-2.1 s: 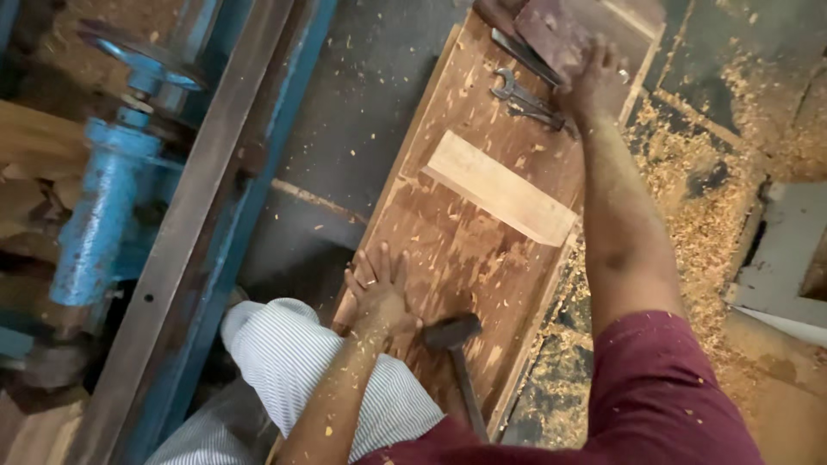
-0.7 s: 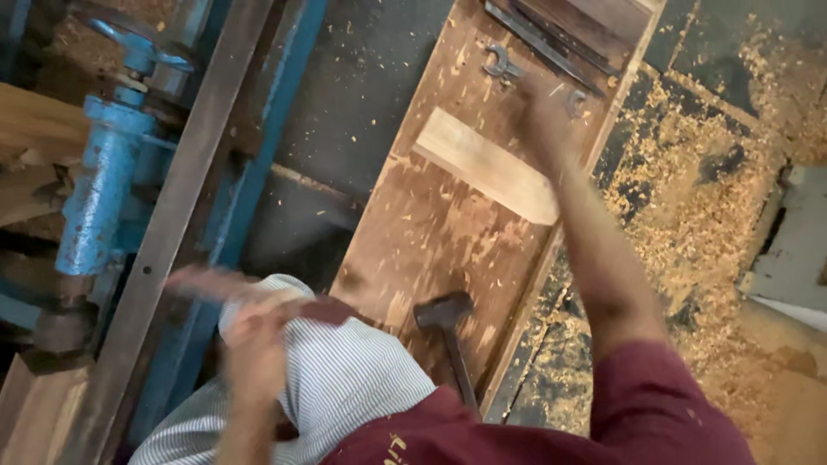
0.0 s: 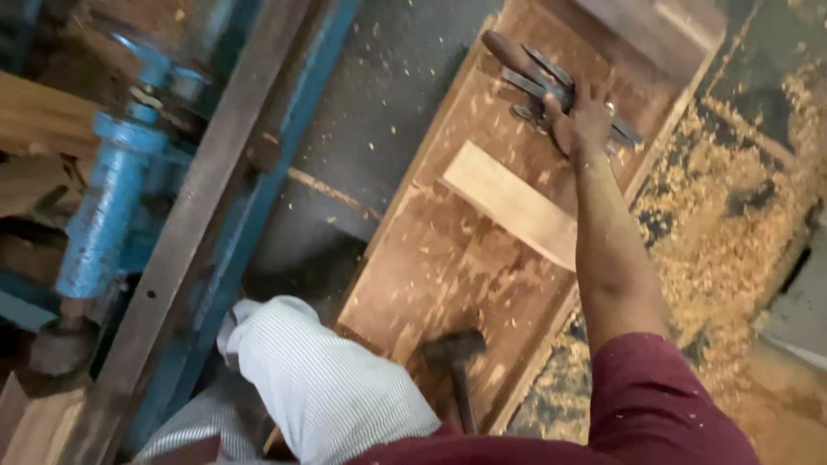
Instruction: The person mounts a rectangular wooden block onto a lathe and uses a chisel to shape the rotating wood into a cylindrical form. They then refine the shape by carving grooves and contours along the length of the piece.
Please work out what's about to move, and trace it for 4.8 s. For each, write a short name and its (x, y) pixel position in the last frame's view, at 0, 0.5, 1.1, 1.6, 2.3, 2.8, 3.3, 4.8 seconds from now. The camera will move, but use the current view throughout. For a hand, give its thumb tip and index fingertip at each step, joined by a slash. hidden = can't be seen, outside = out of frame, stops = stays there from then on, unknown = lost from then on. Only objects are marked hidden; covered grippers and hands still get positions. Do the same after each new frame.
pale wooden block: (512, 204) (503, 232) (489, 315) (488, 293) (492, 186) stops
dark wooden block with a pale stripe: (646, 35) (646, 35) (646, 35) (646, 35) outside outside (507, 108) (333, 344)
dark metal hammer: (459, 375) (459, 375) (459, 375) (459, 375) (459, 375) (459, 375) (459, 375) (499, 295)
red sandpaper strip: (181, 453) outside outside outside hidden hidden hidden outside
bunch of wrenches and chisels: (558, 96) (510, 143) (480, 231) (457, 251) stops
left hand: (106, 431)/(128, 423) (100, 458)/(121, 451) outside outside unknown
right hand: (545, 97)/(575, 69) (499, 153)/(524, 124) (480, 228)/(496, 198) (479, 279)/(464, 227) (577, 3)/outside outside (508, 77)/(549, 32) (506, 326)/(513, 301)

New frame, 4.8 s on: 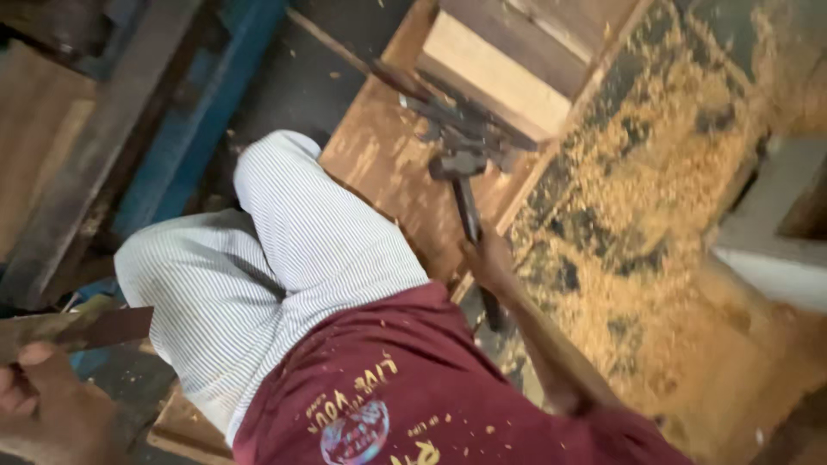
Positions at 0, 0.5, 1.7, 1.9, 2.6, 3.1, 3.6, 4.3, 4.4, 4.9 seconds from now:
dark metal hammer: (468, 213) (529, 25) (567, 48) stops
red sandpaper strip: (58, 333) (254, 199) (449, 164) stops
long steel chisel: hidden hidden hidden hidden (353, 179) (327, 223) (335, 217) (327, 203) (338, 209) (333, 201)
long brown wooden turning blank: (39, 149) (39, 149) (39, 149) (39, 149) (39, 149) (39, 149) (39, 149) (74, 109) (83, 122) (72, 126)
left hand: (37, 356)/(45, 399) (278, 219)/(285, 212) (358, 156)/(357, 147) (226, 244)/(221, 232) (117, 352)/(161, 317) (112, 355)/(155, 311) (62, 334)/(99, 314) (25, 115)/(29, 149) (23, 114)/(29, 148) outside/(9, 147)
right hand: (463, 245)/(475, 228) (550, 61)/(552, 44) (505, 154)/(510, 143) (516, 168)/(518, 162) (382, 225)/(390, 239) (345, 251)/(373, 255) (348, 241)/(377, 242) (346, 225)/(374, 226) stops

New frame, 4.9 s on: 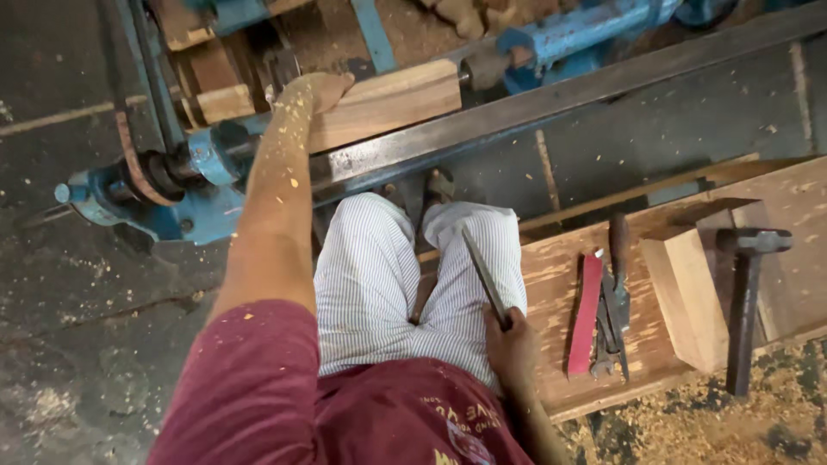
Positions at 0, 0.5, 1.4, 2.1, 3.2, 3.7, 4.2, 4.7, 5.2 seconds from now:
long steel chisel: (487, 284) (495, 295) (431, 237) (423, 220) (423, 215) (421, 213) (404, 220) (391, 229) (383, 235)
left hand: (350, 70)/(333, 85) (277, 271)/(273, 274) (409, 196)/(426, 175) (401, 188)/(423, 169) (397, 184)/(423, 164) (397, 183)/(420, 162) (383, 186)/(399, 167) (366, 195)/(382, 174) (356, 198)/(372, 176)
right hand: (486, 309)/(502, 330) (489, 325)/(503, 338) (416, 264)/(426, 259) (429, 255)/(427, 236) (427, 247)/(431, 222) (427, 247)/(432, 220) (409, 250)/(412, 222) (393, 258)/(401, 229) (386, 262)/(393, 234)

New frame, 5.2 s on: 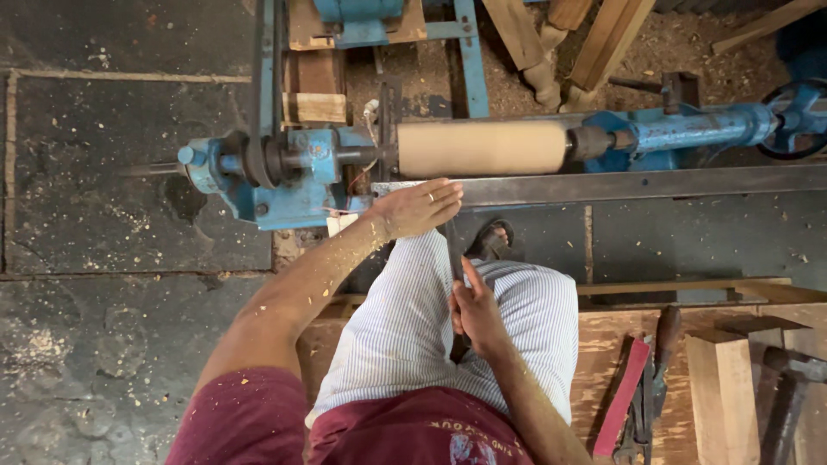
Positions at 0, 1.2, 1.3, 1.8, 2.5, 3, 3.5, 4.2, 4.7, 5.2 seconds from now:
long steel chisel: (456, 258) (450, 252) (451, 248) (450, 245) (455, 232) (458, 234) (435, 256) (442, 238) (441, 247) (450, 247)
left hand: (435, 216)/(456, 200) (425, 217)/(442, 199) (423, 214)/(441, 197) (423, 207)/(436, 190) (423, 202)/(430, 186) (422, 203)/(435, 177) (412, 211)/(430, 194) (413, 204)/(426, 187) (427, 210)/(452, 194) (432, 213)/(448, 195)
right hand: (457, 285)/(463, 258) (458, 283)/(457, 256) (460, 277)/(460, 251) (465, 269)/(459, 244) (469, 257)/(458, 229) (469, 257)/(463, 231) (436, 277)/(438, 249) (451, 266)/(450, 242) (435, 280)/(443, 253) (460, 274)/(460, 246)

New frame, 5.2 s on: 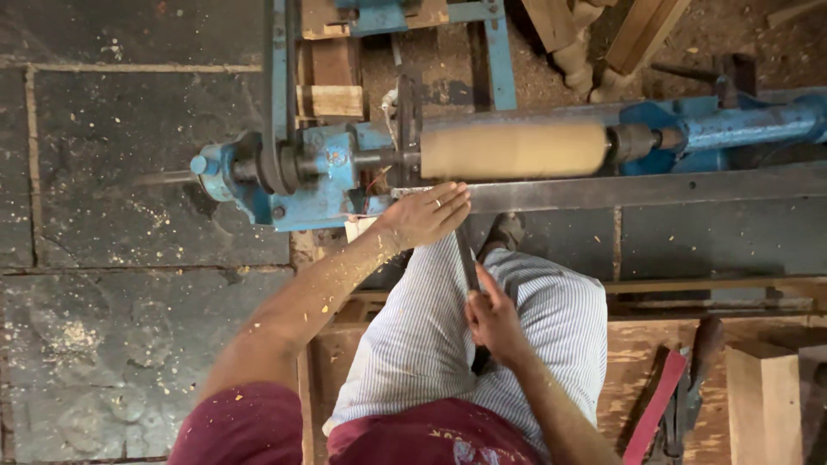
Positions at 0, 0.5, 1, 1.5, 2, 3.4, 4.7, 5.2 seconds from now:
long steel chisel: (467, 258) (472, 259) (460, 263) (471, 257) (490, 248) (497, 251) (498, 254) (509, 244)
left hand: (447, 221)/(465, 202) (446, 218)/(467, 198) (442, 211)/(478, 198) (452, 216)/(472, 198) (454, 217)/(468, 194) (464, 213)/(482, 188) (476, 211)/(495, 189) (481, 211)/(494, 186)
right hand: (478, 288)/(478, 257) (473, 297)/(480, 258) (456, 289)/(462, 259) (474, 291)/(478, 260) (506, 279)/(500, 250) (513, 281)/(510, 252) (502, 287)/(501, 255) (526, 278)/(519, 247)

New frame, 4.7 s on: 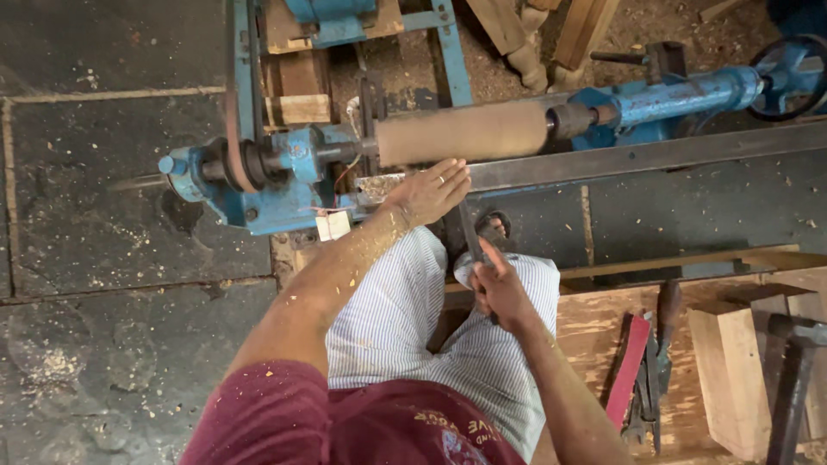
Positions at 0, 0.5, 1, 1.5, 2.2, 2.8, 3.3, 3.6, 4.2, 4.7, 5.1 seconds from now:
long steel chisel: (472, 238) (481, 228) (467, 240) (479, 239) (491, 228) (473, 235) (483, 235) (492, 231) (476, 237) stops
left hand: (449, 200)/(464, 177) (453, 199)/(463, 174) (459, 199)/(483, 180) (462, 200)/(478, 179) (464, 201)/(476, 173) (465, 197)/(488, 177) (465, 200)/(485, 177) (467, 200)/(480, 175) (462, 200)/(492, 183) stops
right hand: (477, 268)/(476, 239) (499, 258)/(492, 231) (460, 270)/(469, 242) (484, 273)/(482, 240) (509, 260)/(504, 233) (469, 267)/(478, 242) (486, 268)/(486, 239) (506, 264)/(507, 239) (474, 268)/(481, 245) (469, 267)/(478, 242) (477, 265)/(481, 239)

